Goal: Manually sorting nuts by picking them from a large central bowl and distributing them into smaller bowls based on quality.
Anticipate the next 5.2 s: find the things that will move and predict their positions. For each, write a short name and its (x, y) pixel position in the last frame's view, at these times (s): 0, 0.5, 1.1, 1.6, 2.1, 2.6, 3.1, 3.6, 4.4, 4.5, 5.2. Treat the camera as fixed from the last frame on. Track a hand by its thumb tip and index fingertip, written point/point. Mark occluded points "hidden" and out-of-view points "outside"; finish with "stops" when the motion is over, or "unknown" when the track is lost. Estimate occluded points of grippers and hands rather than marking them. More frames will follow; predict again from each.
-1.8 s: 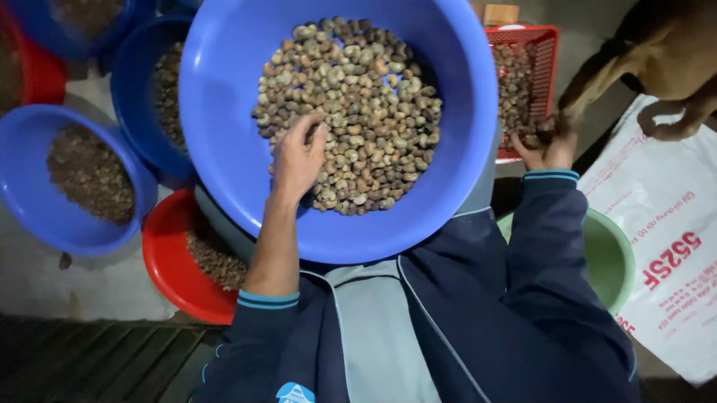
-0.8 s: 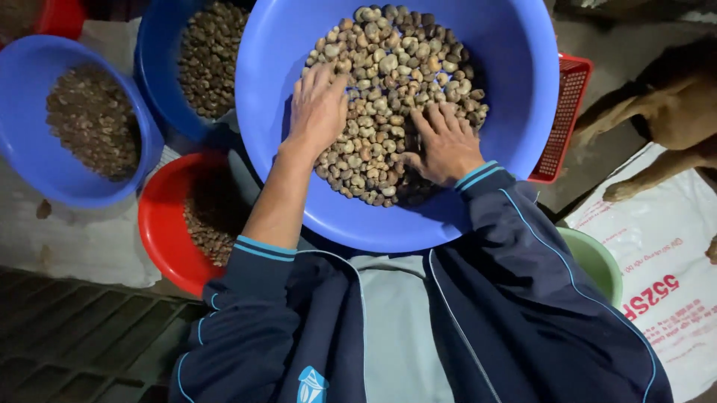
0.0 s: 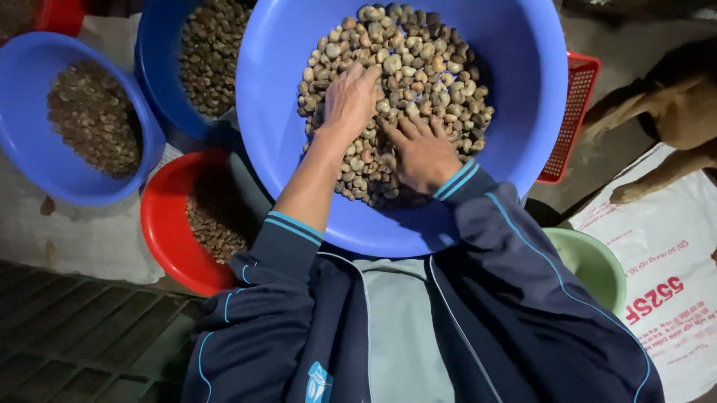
handful of brown nuts: hidden hidden hidden hidden hidden (361, 60) hidden hidden (319, 59) (308, 68) hidden
left hand: (372, 87)/(375, 81) (371, 88)/(378, 75) (352, 84)/(373, 61) (370, 74)/(382, 54) (378, 62)/(380, 57) (375, 60)/(373, 55) (389, 43)/(398, 26) (394, 43)/(398, 32) (335, 55)/(339, 40) (312, 68)/(317, 45) (335, 85)/(331, 74)
right hand: (387, 157)/(387, 120) (411, 91)/(416, 75) (415, 88)/(422, 77) (414, 86)/(428, 68) (500, 43)/(481, 52) (508, 48)/(491, 54) (510, 53)/(496, 55) (507, 53)/(494, 54) (434, 86)/(438, 69) (432, 86)/(438, 63) (438, 84)/(452, 71)

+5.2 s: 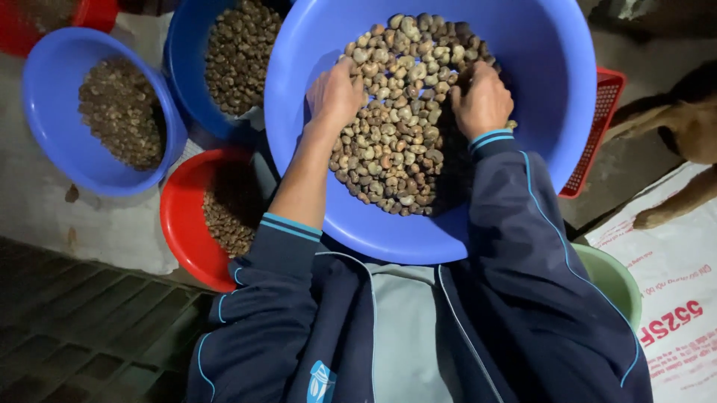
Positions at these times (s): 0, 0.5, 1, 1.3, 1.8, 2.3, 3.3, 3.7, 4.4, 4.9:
handful of brown nuts: hidden hidden (338, 67) (340, 70) (343, 74) (347, 78) hidden hidden hidden hidden
left hand: (358, 85)/(354, 74) (376, 74)/(368, 70) (358, 54)/(358, 56) (359, 91)/(344, 77) (364, 70)/(367, 86) (347, 45)/(355, 67) (363, 99)/(370, 63) (378, 83)/(382, 64) (374, 82)/(383, 86) (370, 71)/(374, 44)
right hand: (458, 88)/(473, 75) (460, 93)/(467, 72) (455, 89)/(469, 69) (454, 76)/(470, 76) (483, 61)/(479, 38) (422, 89)/(419, 87) (419, 102)/(406, 67) (422, 101)/(409, 70) (428, 90)/(426, 66) (420, 83)/(417, 43)

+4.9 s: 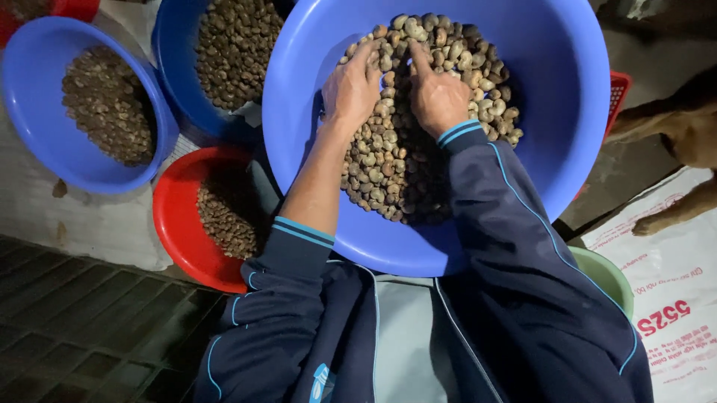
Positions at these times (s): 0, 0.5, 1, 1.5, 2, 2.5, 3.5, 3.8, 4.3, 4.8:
handful of brown nuts: hidden hidden hidden hidden hidden hidden hidden hidden (363, 73) (334, 115)
left hand: (369, 67)/(374, 38) (367, 72)/(377, 63) (357, 56)/(359, 46) (393, 103)/(401, 87) (386, 80)/(385, 70) (393, 80)/(398, 65) (437, 50)/(434, 31) (433, 45)/(434, 29) (364, 47)/(379, 43) (333, 85)/(340, 90)
right hand: (421, 80)/(418, 38) (416, 86)/(412, 55) (410, 90)/(403, 65) (436, 100)/(433, 57) (444, 52)/(459, 33) (437, 47)/(454, 32) (466, 98)/(484, 86) (458, 88)/(475, 89) (474, 60)/(480, 58) (417, 125)/(418, 114)

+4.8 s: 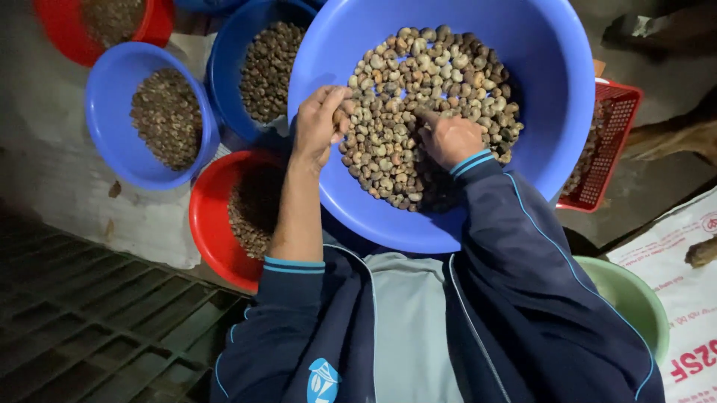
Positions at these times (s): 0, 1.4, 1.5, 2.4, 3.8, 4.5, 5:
handful of brown nuts: (341, 116) (331, 113) (329, 111) hidden hidden (336, 94) (336, 90)
left hand: (340, 89)/(347, 94) (332, 92)/(338, 84) (329, 88)/(335, 81) (359, 90)/(361, 83) (351, 107)/(347, 99) (335, 80)/(344, 73) (325, 65)/(341, 64)
right hand: (422, 132)/(425, 123) (440, 85)/(450, 73) (430, 96)/(434, 76) (462, 99)/(473, 77) (393, 129)/(400, 121) (400, 121)/(387, 103) (361, 130)/(371, 136)

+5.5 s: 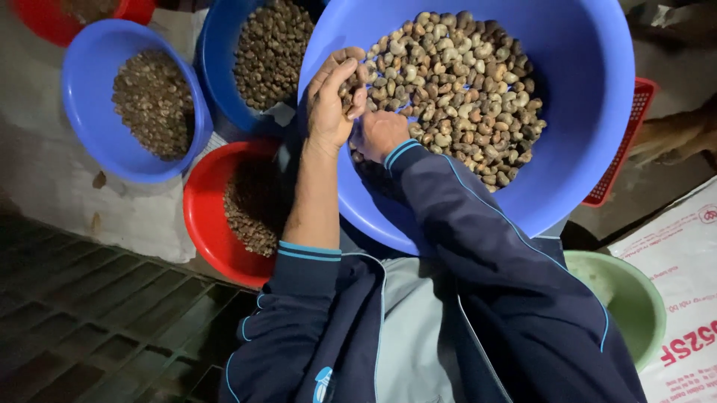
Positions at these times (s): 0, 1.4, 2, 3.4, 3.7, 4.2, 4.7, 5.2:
handful of brown nuts: hidden hidden hidden hidden hidden (485, 79) (464, 92) (446, 103)
handful of brown nuts: (351, 87) hidden hidden (384, 106) (382, 105) (379, 102) (376, 99) (371, 99)
left hand: (349, 65)/(357, 53) (378, 86)/(372, 84) (386, 118)/(386, 112) (399, 76)/(401, 93) (381, 116)/(373, 119) (374, 118)/(371, 121) (379, 72)/(390, 83) (374, 68)/(381, 74)
right hand: (360, 134)/(371, 127) (441, 103)/(434, 94) (430, 133)/(437, 130) (407, 115)/(406, 114) (410, 114)/(410, 113) (497, 52)/(475, 41) (425, 96)/(420, 89) (452, 68)/(441, 75)

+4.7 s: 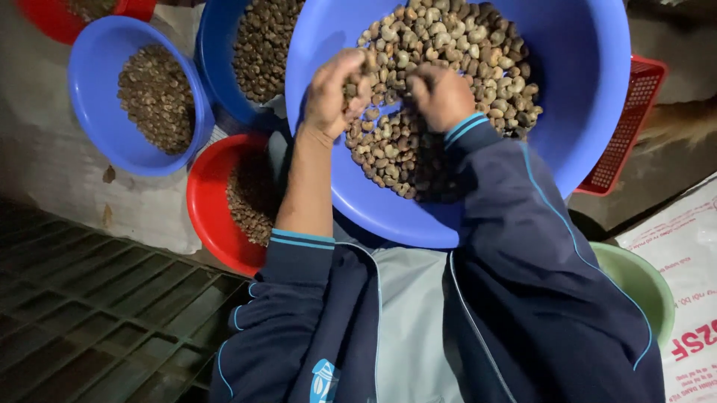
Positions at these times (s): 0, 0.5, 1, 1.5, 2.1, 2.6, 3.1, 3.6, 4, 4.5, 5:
handful of brown nuts: (448, 76) (431, 88) (416, 99) (421, 104) (633, 137) (594, 191) hidden hidden hidden hidden hidden
handful of brown nuts: (356, 85) (352, 86) (374, 84) hidden hidden hidden hidden hidden hidden hidden hidden
left hand: (359, 57)/(370, 68) (354, 53)/(361, 59) (376, 55)/(380, 65) (426, 79)/(435, 89) (390, 131)/(392, 133) (402, 155)/(404, 148) (417, 183)/(420, 174) (664, 397)/(596, 333) outside (442, 151)/(431, 170) (365, 91)/(412, 58)
right hand: (414, 82)/(410, 76) (437, 52)/(429, 61) (431, 59)/(400, 90) (424, 72)/(408, 77) (689, 99)/(639, 101) (639, 176)/(619, 175) (645, 131)/(639, 130) (680, 82)/(684, 69) (697, 93)/(703, 81) (625, 88)/(627, 65) (416, 147)/(431, 110)

